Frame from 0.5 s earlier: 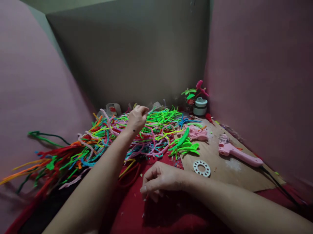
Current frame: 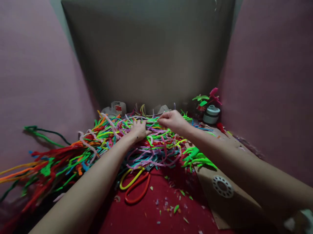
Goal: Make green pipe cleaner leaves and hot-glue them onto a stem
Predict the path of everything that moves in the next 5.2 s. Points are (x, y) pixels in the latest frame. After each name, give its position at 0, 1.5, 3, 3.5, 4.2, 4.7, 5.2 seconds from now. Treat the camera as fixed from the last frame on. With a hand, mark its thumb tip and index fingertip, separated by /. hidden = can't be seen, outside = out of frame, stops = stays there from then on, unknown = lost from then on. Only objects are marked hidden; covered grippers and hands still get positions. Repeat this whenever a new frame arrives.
green pipe cleaner pair: hidden (148, 124) (167, 146) (168, 156) (172, 155) (172, 145) (175, 148)
left hand: (150, 131)/(146, 121) (146, 137)/(146, 135) (172, 148)/(170, 151) (172, 150)/(171, 152) (175, 158)/(170, 155) (168, 154)/(167, 150) (170, 154)/(171, 152)
right hand: (160, 120)/(158, 124) (153, 126)/(153, 127) (167, 166)/(168, 168) (172, 158)/(174, 165) (173, 159)/(175, 160) (176, 154)/(177, 150) (178, 151)/(178, 149)

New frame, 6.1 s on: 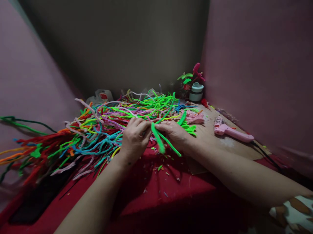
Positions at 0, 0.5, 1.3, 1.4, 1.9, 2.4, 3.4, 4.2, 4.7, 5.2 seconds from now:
green pipe cleaner pair: (154, 126) (156, 128) (169, 120) (170, 121) (153, 128) (151, 128) (141, 135) (134, 127) (136, 130) (149, 131)
left hand: (152, 128)/(154, 129) (153, 130)/(156, 125) (170, 142)/(170, 147) (172, 146)/(170, 149) (149, 122)/(151, 130) (151, 122)/(157, 116) (92, 107)/(87, 102) (126, 113)/(128, 118) (138, 119)/(139, 124) (147, 123)/(150, 131)
right hand: (154, 126)/(156, 132) (153, 128)/(156, 128) (169, 112)/(171, 112) (169, 111)/(172, 112) (152, 129)/(157, 136) (152, 130)/(159, 137) (145, 139)/(148, 145) (151, 140)/(149, 148) (149, 143)/(149, 152) (151, 132)/(146, 135)

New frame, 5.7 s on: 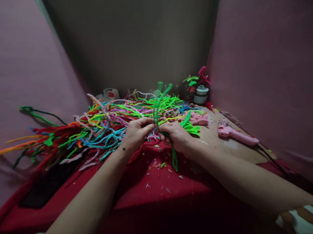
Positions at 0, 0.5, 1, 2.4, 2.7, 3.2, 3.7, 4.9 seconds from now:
green pipe cleaner pair: (158, 126) (159, 127) (158, 127) (157, 125) (158, 125) (156, 128) (153, 128) (147, 131)
left hand: (157, 125)/(156, 126) (155, 121)/(153, 124) (156, 123)/(152, 128) (153, 127)/(153, 129) (154, 124)/(153, 122) (158, 127)/(151, 135) (150, 123)/(146, 127) (143, 124)/(136, 117)
right hand: (159, 130)/(160, 132) (159, 131)/(158, 133) (159, 130)/(158, 132) (160, 127)/(163, 135) (160, 127)/(160, 131) (158, 133)/(162, 141) (156, 134)/(159, 142) (158, 149)/(158, 149)

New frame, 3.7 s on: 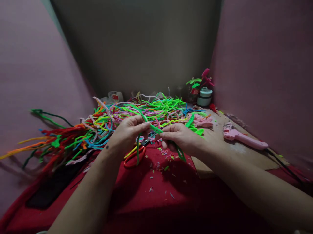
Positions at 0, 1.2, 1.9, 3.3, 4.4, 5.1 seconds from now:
green pipe cleaner pair: (156, 130) (151, 134) (155, 139) (160, 139) (169, 150) (170, 147)
left hand: (153, 125)/(150, 130) (146, 126)/(139, 120) (156, 131)/(149, 126) (158, 132)/(154, 129) (157, 132)/(156, 134) (157, 126)/(154, 128)
right hand: (160, 137)/(163, 144) (162, 151)/(162, 152) (159, 143)/(158, 148) (158, 141)/(160, 147) (158, 136)/(161, 141) (156, 133)/(157, 136)

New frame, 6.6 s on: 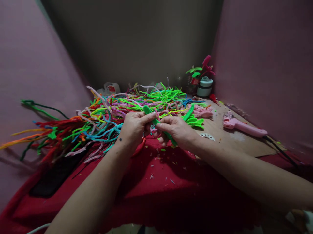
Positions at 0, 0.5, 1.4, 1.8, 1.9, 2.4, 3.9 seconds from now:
green pipe cleaner pair: (160, 126) (161, 130) (159, 129) (159, 129) (158, 128) (160, 126) (153, 125)
left hand: (158, 114)/(148, 124) (159, 117)/(150, 126) (156, 114)/(148, 125) (157, 114)/(148, 123) (155, 113)/(146, 123) (162, 122)/(156, 127) (147, 112)/(145, 118)
right hand: (156, 126)/(158, 129) (158, 130)/(158, 130) (156, 132)/(157, 136) (157, 133)/(157, 136) (157, 132)/(157, 135) (158, 132)/(160, 135) (156, 133)/(160, 138)

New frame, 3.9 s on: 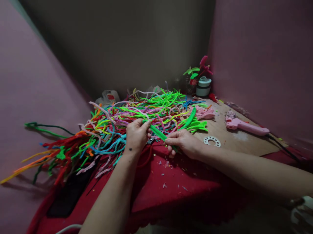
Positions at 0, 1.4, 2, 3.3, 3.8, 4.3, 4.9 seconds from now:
green pipe cleaner pair: (159, 134) (169, 135) (168, 129) (163, 123) (172, 133) (167, 130) (165, 131)
left hand: (152, 122)/(150, 127) (166, 135)/(169, 131) (162, 133)/(163, 136) (161, 127)/(162, 129) (168, 135)/(169, 139) (163, 134)/(165, 138) (161, 129)/(162, 127)
right hand: (163, 142)/(168, 147) (169, 140)/(171, 143) (168, 134)/(171, 136) (166, 129)/(171, 133) (172, 129)/(174, 131) (169, 133)/(166, 134) (166, 133)/(169, 138)

